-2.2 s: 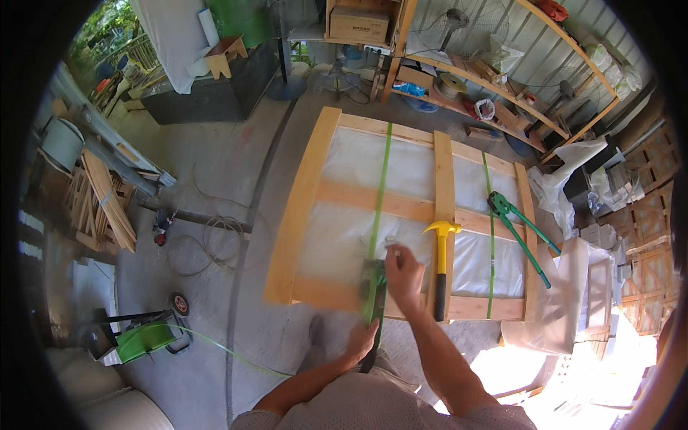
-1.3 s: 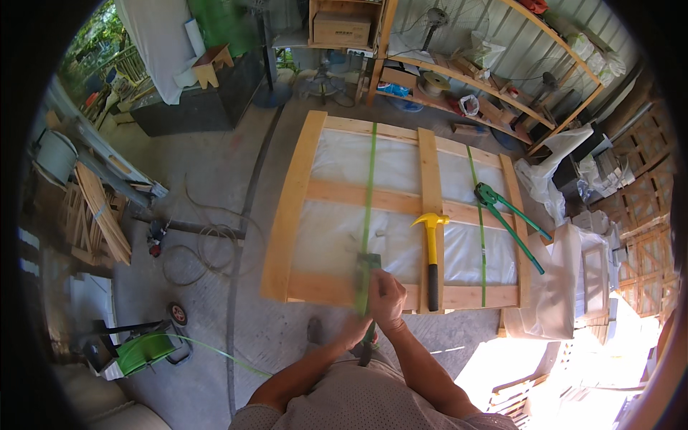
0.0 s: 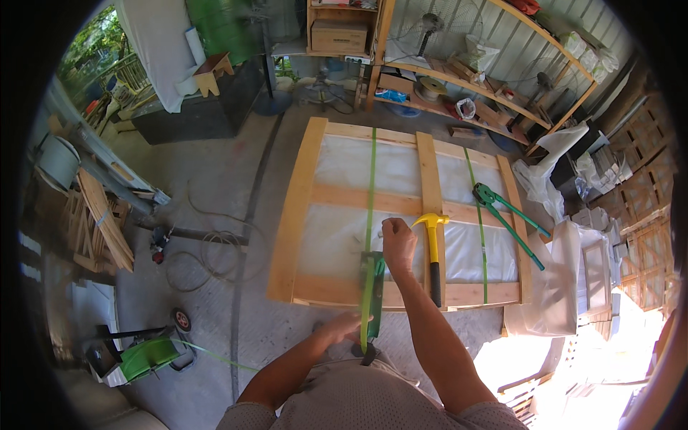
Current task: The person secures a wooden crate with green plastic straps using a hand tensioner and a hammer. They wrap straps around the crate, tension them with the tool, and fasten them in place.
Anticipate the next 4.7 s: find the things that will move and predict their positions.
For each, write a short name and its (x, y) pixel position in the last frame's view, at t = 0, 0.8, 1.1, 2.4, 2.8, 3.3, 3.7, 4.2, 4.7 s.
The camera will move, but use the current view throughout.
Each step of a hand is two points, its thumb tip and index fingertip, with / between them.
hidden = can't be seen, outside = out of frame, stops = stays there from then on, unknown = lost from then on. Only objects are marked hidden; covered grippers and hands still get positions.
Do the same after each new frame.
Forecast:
green plastic strap: (369, 279) (369, 279) (369, 279) (369, 279) (369, 279) (369, 279) (369, 279) (369, 279) (356, 260)
left hand: (370, 311)/(371, 319) (387, 312)/(383, 330) (386, 308)/(384, 324) (387, 307)/(382, 324) (385, 306)/(382, 320) (378, 313)/(379, 322) (354, 308)/(354, 318) (344, 281)/(347, 291) (351, 253)/(350, 259)
right hand: (388, 222)/(389, 223) (389, 210)/(389, 212) (391, 215)/(392, 216) (390, 210)/(393, 213) (384, 238)/(385, 237) (394, 269)/(391, 270) (383, 244)/(383, 236) (384, 239)/(386, 240) (383, 242)/(380, 246)

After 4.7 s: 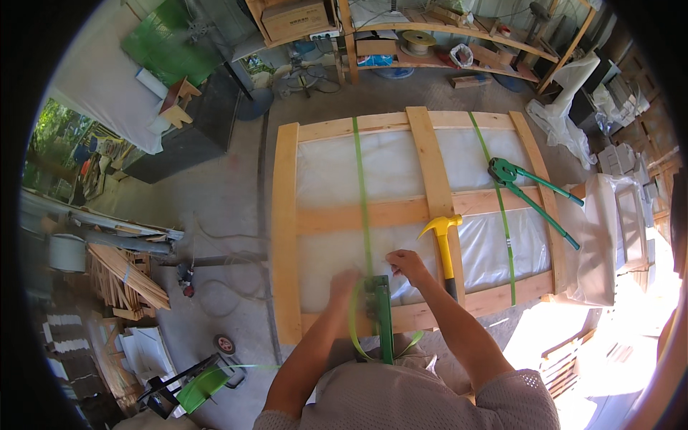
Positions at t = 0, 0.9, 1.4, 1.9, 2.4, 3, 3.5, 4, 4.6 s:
long-handled green strap crimper: (514, 181) (514, 181) (514, 181) (514, 181) (514, 181) (514, 181) (524, 223) (431, 296) (366, 252)
small metal strap seal: (391, 266) (369, 265) (369, 267) (369, 270) (369, 270) (369, 270) (369, 270) hidden hidden
left hand: (357, 273)/(359, 277) (368, 273)/(373, 275) (368, 270)/(370, 269) (332, 293)/(339, 294) (308, 330)/(313, 328) (308, 343)/(313, 341) (310, 325)/(319, 325) (357, 268)/(341, 237) (244, 218)/(260, 245)
right hand: (389, 257)/(387, 260) (367, 260)/(370, 265) (365, 263)/(371, 261) (447, 236)/(442, 237) (540, 218)/(536, 214) (549, 206)/(544, 210) (545, 163)/(544, 177) (434, 250)/(446, 265) (500, 196)/(497, 222)

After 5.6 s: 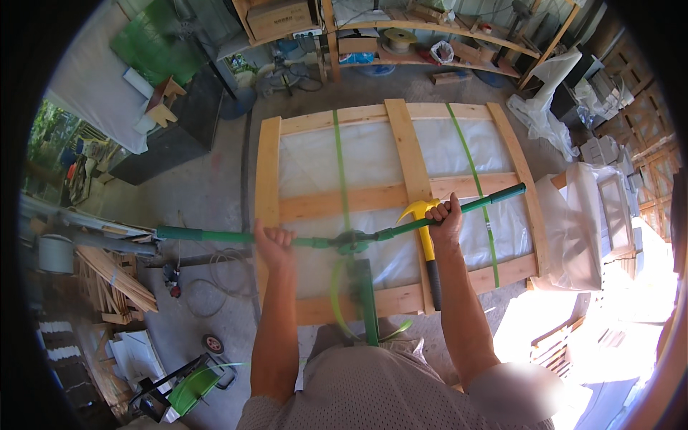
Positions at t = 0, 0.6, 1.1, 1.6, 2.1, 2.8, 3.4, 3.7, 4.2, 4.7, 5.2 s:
long-handled green strap crimper: (350, 242) (348, 243) (346, 250) (333, 253) (332, 251) (290, 241) (275, 242) (283, 252) (372, 246) (327, 223) (317, 241)
left hand: (256, 221)/(269, 239) (235, 232)/(243, 243) (157, 251)/(175, 247) (165, 225)/(172, 232) (167, 231)/(175, 240) (158, 256)/(162, 276) (170, 274)/(169, 281) (189, 268)/(189, 277) (294, 203)/(306, 220) (207, 224)/(210, 234) (189, 250)/(195, 247)
right hand: (455, 193)/(450, 211) (464, 190)/(459, 202) (518, 174)/(515, 192) (531, 186)/(527, 201) (533, 186)/(530, 202) (556, 179)/(554, 200) (555, 185)/(553, 202) (552, 207)/(547, 225) (403, 185)/(403, 199) (332, 193)/(343, 207) (439, 178)/(431, 195)

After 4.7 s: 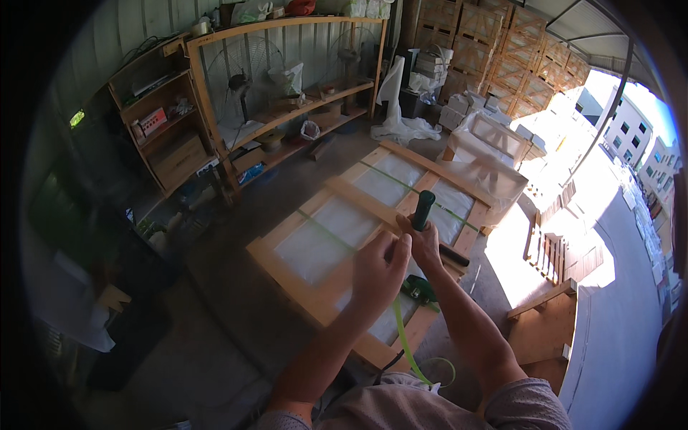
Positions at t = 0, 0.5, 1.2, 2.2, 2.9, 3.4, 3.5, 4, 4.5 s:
long-handled green strap crimper: (417, 228) (393, 272) (401, 282) (323, 286) stops
left hand: (403, 241)/(396, 257) (299, 368)/(298, 364) (350, 407)/(341, 410) (369, 375)/(368, 381) (389, 365)/(383, 380) (406, 356)/(400, 368) (416, 349)/(409, 357) (440, 335)/(438, 345) (441, 304)/(443, 308)
right hand: (402, 218)/(406, 225) (418, 191)/(422, 201) (444, 198)/(451, 209) (324, 363)/(319, 359) (429, 303)/(427, 296) (437, 308)/(444, 306) (437, 309)/(444, 310) (436, 309)/(445, 309) (437, 314)/(440, 313)

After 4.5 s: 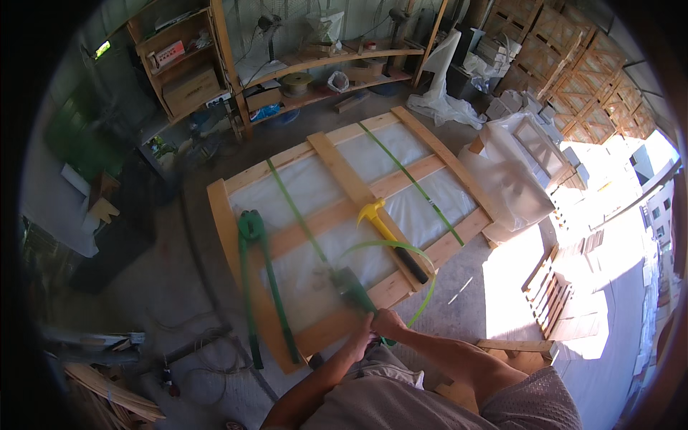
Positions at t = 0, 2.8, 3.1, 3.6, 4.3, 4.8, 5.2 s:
green strap tensioner: (355, 292) (354, 305) (346, 303) (344, 319) (341, 303) (353, 307) (343, 314)
green plastic strap: (394, 245) (394, 245) (394, 245) (390, 291) (355, 326) (361, 308) (428, 328)
left hand: (373, 315)/(379, 319) (350, 331)/(346, 325) (358, 333)/(353, 331) (340, 351)/(333, 346) (350, 336)/(347, 341) (357, 340)/(352, 348) (345, 347)/(339, 348)
right hand: (370, 322)/(377, 322) (406, 330)/(401, 329) (380, 331)/(385, 334) (391, 308)/(389, 301) (366, 351)/(372, 344) (365, 318)/(369, 318) (405, 306)/(407, 309)

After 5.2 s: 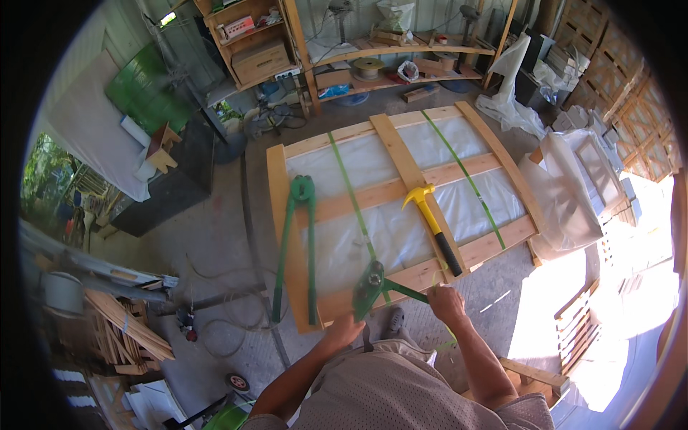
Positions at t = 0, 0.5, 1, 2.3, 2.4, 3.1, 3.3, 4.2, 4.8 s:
green strap tensioner: (371, 288) (346, 270) stops
green plastic strap: (449, 322) (426, 295) (399, 306) (401, 338) (398, 342) (339, 361) (333, 364) (357, 374) (318, 367)
left hand: (364, 322)/(358, 322) (351, 292)/(349, 300) (373, 295)/(375, 289) (406, 336)/(405, 337) (400, 331)/(401, 338) (346, 366)/(349, 379) (333, 373)/(347, 380) (365, 377)/(373, 383) (319, 355)/(330, 349)
right hand: (432, 294)/(434, 298) (410, 308)/(411, 313) (388, 321)/(389, 326) (397, 327)/(392, 322) (393, 319)/(389, 314) (353, 336)/(354, 350) (353, 338)/(358, 352) (364, 350)/(367, 354) (359, 379)/(354, 375)

